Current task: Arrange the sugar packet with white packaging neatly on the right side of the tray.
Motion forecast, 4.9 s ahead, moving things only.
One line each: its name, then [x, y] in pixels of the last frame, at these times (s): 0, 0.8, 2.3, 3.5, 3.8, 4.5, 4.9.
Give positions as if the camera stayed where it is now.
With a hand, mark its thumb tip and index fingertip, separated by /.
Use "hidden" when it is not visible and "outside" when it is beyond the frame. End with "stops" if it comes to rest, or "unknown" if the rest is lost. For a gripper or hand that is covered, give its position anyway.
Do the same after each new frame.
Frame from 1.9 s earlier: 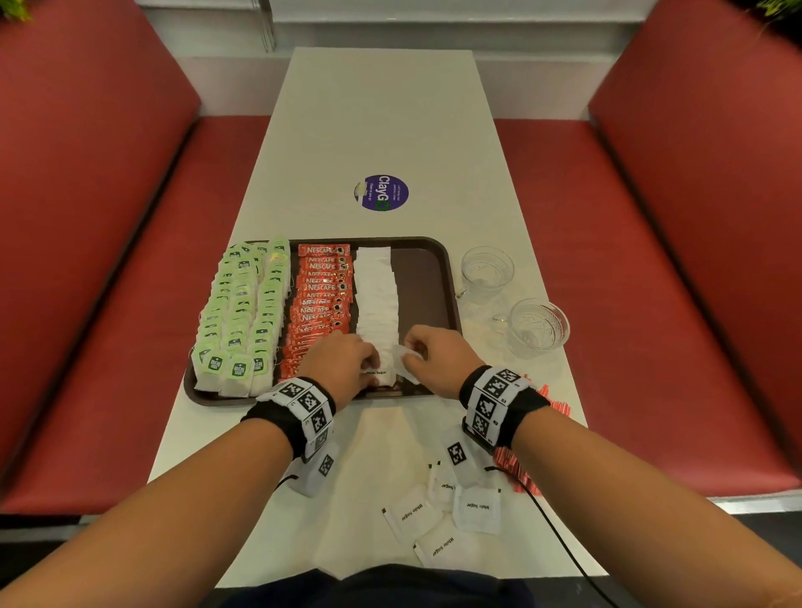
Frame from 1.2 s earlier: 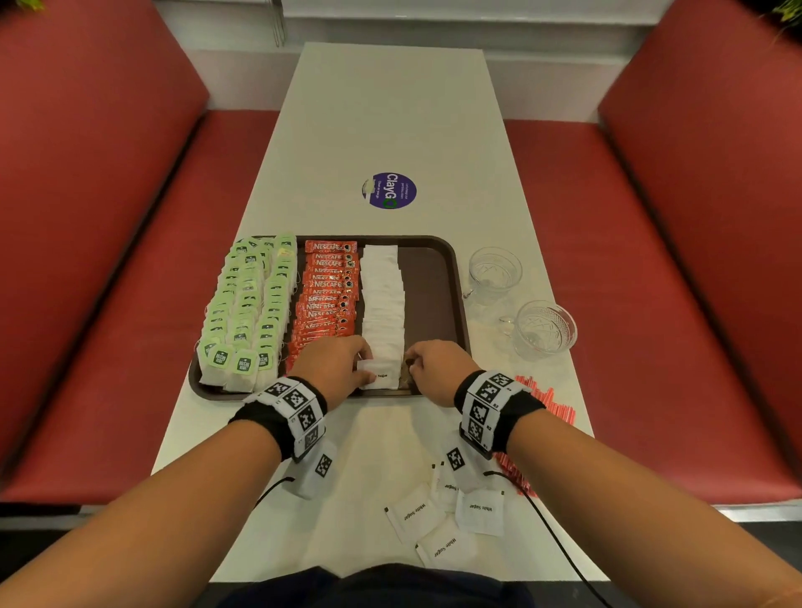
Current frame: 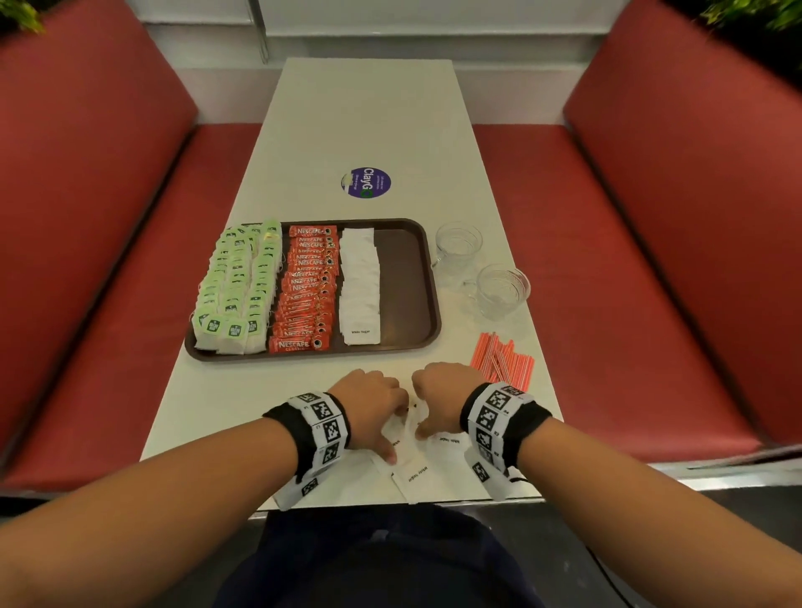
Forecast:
white sugar packet: [395, 438] [382, 412] [361, 334] hidden hidden hidden hidden
white sugar packet: hidden hidden [394, 311] [365, 331] stops
white sugar packet: [419, 415] [419, 415] [419, 415] [419, 415] [419, 415] [419, 415] [435, 409]
left hand: [400, 459]/[399, 414] [378, 424]/[388, 405] [357, 335]/[345, 315] [362, 330]/[361, 323] [359, 338]/[345, 325] [430, 404]/[426, 380] [435, 424]/[442, 394]
right hand: [415, 431]/[424, 395] [434, 373]/[421, 368] [395, 313]/[406, 318] [405, 333]/[391, 338] [400, 335]/[387, 339] [429, 408]/[445, 386] [447, 449]/[456, 422]

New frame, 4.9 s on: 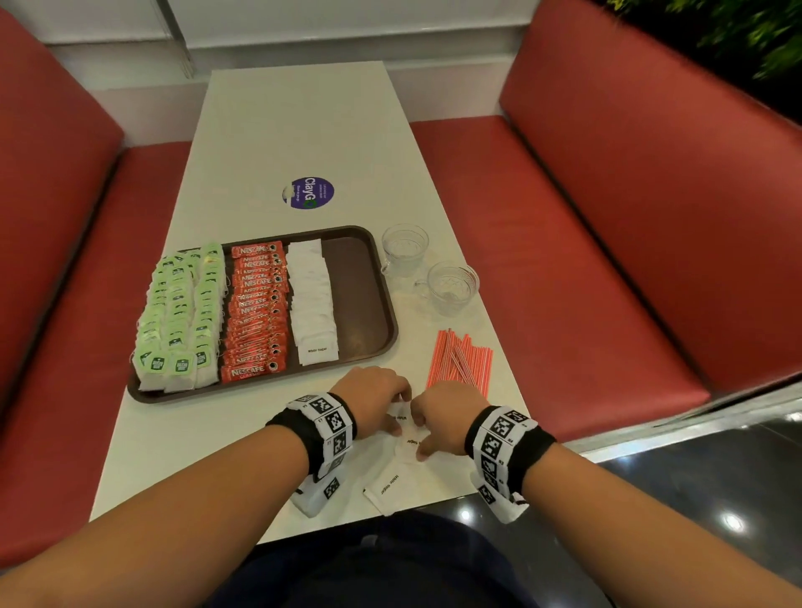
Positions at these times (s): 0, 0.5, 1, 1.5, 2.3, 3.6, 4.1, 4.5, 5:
white sugar packet: [400, 415] [367, 372] [334, 339] [316, 346] hidden hidden hidden hidden hidden
white sugar packet: [414, 446] [397, 384] [366, 340] [350, 317] [313, 345] [317, 351] stops
left hand: [402, 430]/[406, 398] [375, 376]/[368, 374] [336, 346]/[331, 345] [311, 349]/[305, 344] [310, 344]/[306, 339] [290, 268]/[274, 279] [286, 258]/[281, 265] [310, 301]/[288, 310] [302, 302]/[286, 307]
right hand: [416, 454]/[423, 424] [399, 390]/[402, 387] [349, 342]/[358, 348] [350, 320]/[350, 320] [347, 320]/[338, 319] [332, 275]/[334, 285] [331, 270]/[328, 274] [313, 302]/[345, 309] [319, 307]/[338, 308]

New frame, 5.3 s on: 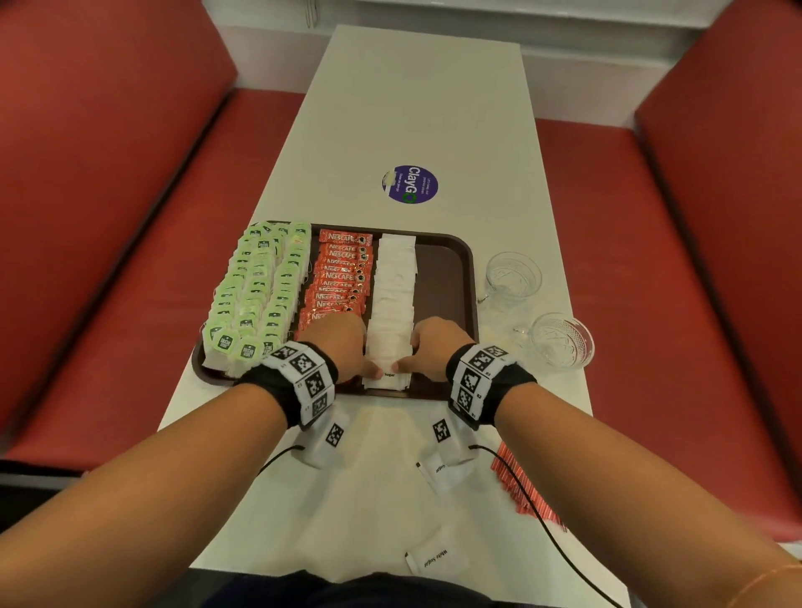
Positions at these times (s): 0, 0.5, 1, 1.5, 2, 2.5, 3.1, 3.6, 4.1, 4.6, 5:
white sugar packet: [436, 557] [436, 557] [431, 548] [423, 524] [412, 411] [396, 345] [389, 362] hidden hidden hidden hidden
white sugar packet: [444, 469] [444, 469] [448, 465] [450, 454] [447, 419] [439, 353] [426, 352] [391, 368] [391, 374] stops
left hand: [380, 374]/[359, 354] [391, 367]/[369, 343] [442, 562]/[449, 501] [413, 544]/[434, 509] [420, 423]/[405, 412] [391, 359]/[388, 349] [389, 381]/[373, 353] [383, 366]/[369, 374] [381, 369]/[370, 344] [383, 373]/[368, 342] [397, 343]/[385, 320]
right hand: [391, 366]/[417, 356] [405, 362]/[420, 342] [441, 486]/[434, 448] [444, 462]/[449, 450] [433, 431]/[430, 414] [424, 354]/[421, 349] [422, 346]/[421, 345] [419, 361]/[420, 362] [404, 369]/[421, 384] [394, 366]/[419, 374] [415, 367]/[429, 367]

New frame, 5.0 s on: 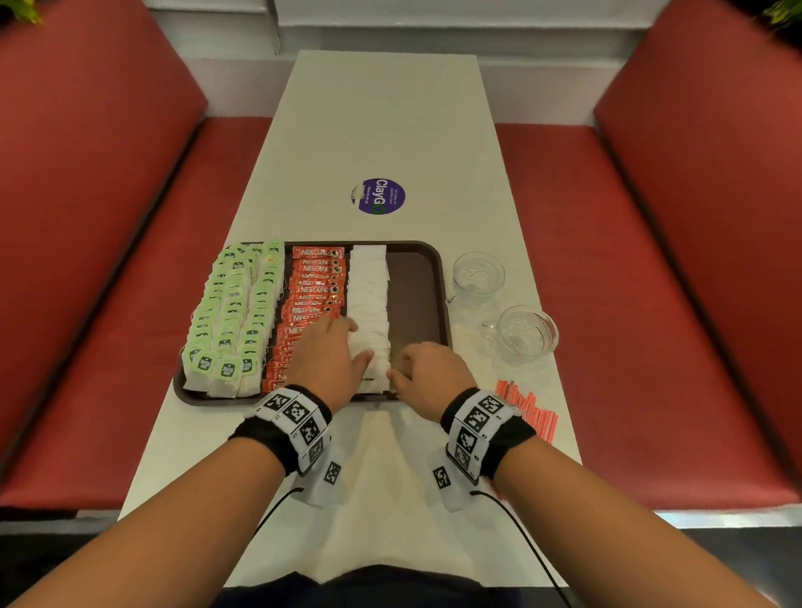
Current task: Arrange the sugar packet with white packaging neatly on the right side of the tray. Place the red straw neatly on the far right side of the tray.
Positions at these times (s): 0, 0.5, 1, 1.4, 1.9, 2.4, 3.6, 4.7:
bunch of red straws: [539, 417] [539, 417] [529, 459] [521, 456] [485, 442] [469, 439] [459, 379] [400, 333]
bunch of red straws: [511, 400] [511, 400] [511, 400] [482, 465] [432, 473] stops
left hand: [370, 348]/[356, 327] [531, 414]/[552, 413] [549, 442]/[549, 433] [518, 451]/[525, 429] [470, 438]/[462, 424] [448, 431]/[444, 426] [453, 382]/[431, 372] [407, 274]/[404, 318]
right hand: [388, 369]/[403, 368] [566, 446]/[571, 444] [505, 467]/[558, 452] [516, 467]/[544, 453] [491, 449]/[494, 443] [477, 450]/[485, 441] [475, 346]/[470, 383] [411, 306]/[424, 343]

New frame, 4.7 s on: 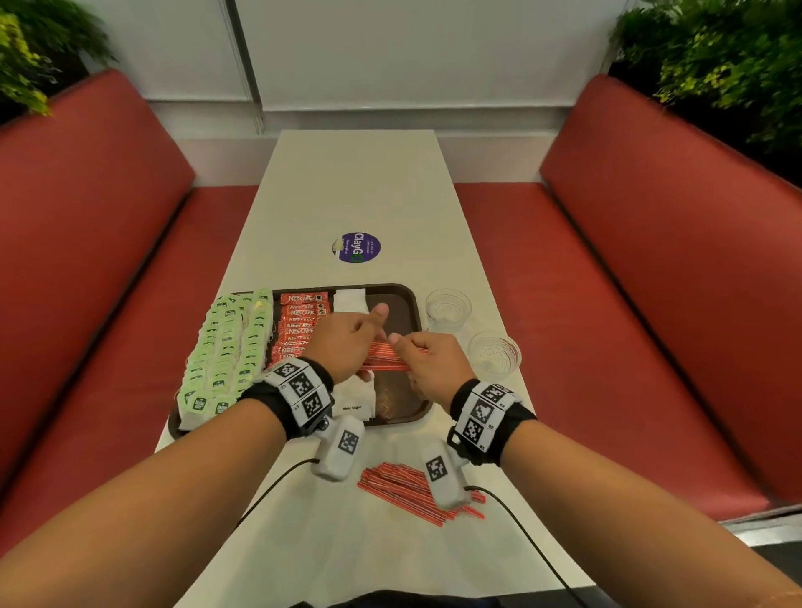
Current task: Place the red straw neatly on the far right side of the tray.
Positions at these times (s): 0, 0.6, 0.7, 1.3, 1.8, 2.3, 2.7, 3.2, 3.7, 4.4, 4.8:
bunch of red straws: [383, 356] [375, 392] [377, 374] [396, 318] [402, 333] [398, 326] [398, 316] [395, 323] stops
bunch of red straws: [417, 491] [417, 491] [417, 491] [417, 491] [417, 491] [417, 491] [417, 491] [421, 493] [421, 474] [407, 449] [406, 404]
left hand: [386, 305]/[386, 344] [391, 402]/[373, 400] [382, 387]/[363, 389] [405, 320]/[386, 327] [412, 326]/[388, 325] [412, 355]/[388, 328] [416, 343]/[405, 320] [397, 517]/[420, 460] [412, 477]/[402, 467] [412, 458]/[400, 445] [394, 416]/[386, 404]
right hand: [392, 333]/[405, 366] [384, 345]/[397, 368] [406, 328]/[412, 351] [429, 393]/[433, 375] [425, 398]/[426, 384] [430, 403]/[427, 381] [424, 390]/[432, 385] [430, 500]/[436, 451] [434, 472]/[440, 475] [423, 452]/[414, 447] [417, 374]/[426, 395]

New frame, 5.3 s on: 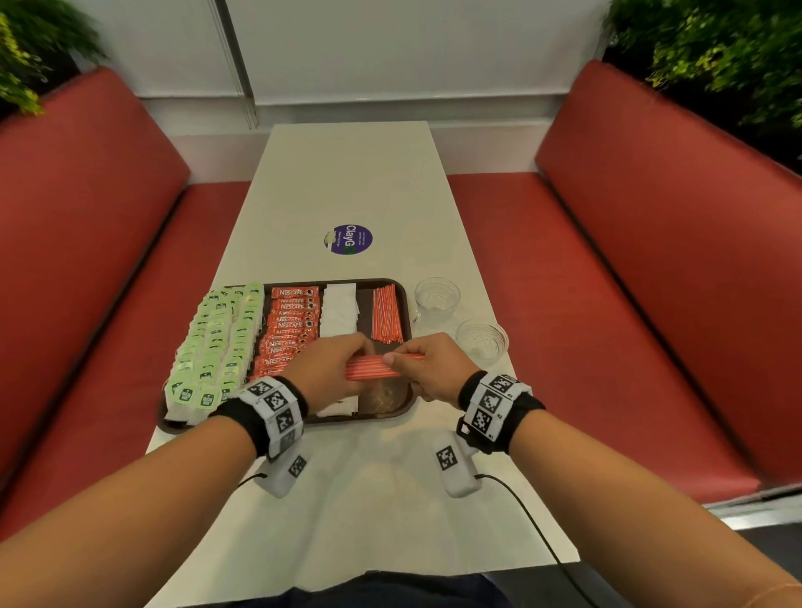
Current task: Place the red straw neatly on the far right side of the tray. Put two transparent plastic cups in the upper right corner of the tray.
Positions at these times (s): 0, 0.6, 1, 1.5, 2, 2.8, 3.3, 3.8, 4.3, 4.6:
bunch of red straws: [372, 366] [373, 347] [374, 389] [382, 366] [398, 364] [387, 360] stops
brown plastic tray: [293, 350] [293, 350] [293, 350] [293, 350] [293, 350] [293, 350] [301, 352] [302, 338] [303, 297] [306, 289]
left hand: [379, 389]/[372, 362] [381, 338]/[374, 346] [386, 406]/[372, 402] [390, 364]/[378, 371] [401, 364]/[383, 363] [357, 349]/[347, 344] [216, 441]/[182, 394] [196, 409]/[174, 389] [207, 351]/[191, 338] [214, 342]/[193, 328]
right hand: [386, 356]/[388, 366] [374, 340]/[375, 351] [374, 383]/[389, 385] [420, 383]/[423, 376] [415, 382]/[418, 376] [412, 385]/[402, 343] [371, 428]/[403, 358] [375, 391]/[402, 344] [366, 346]/[387, 312] [373, 334]/[387, 299]

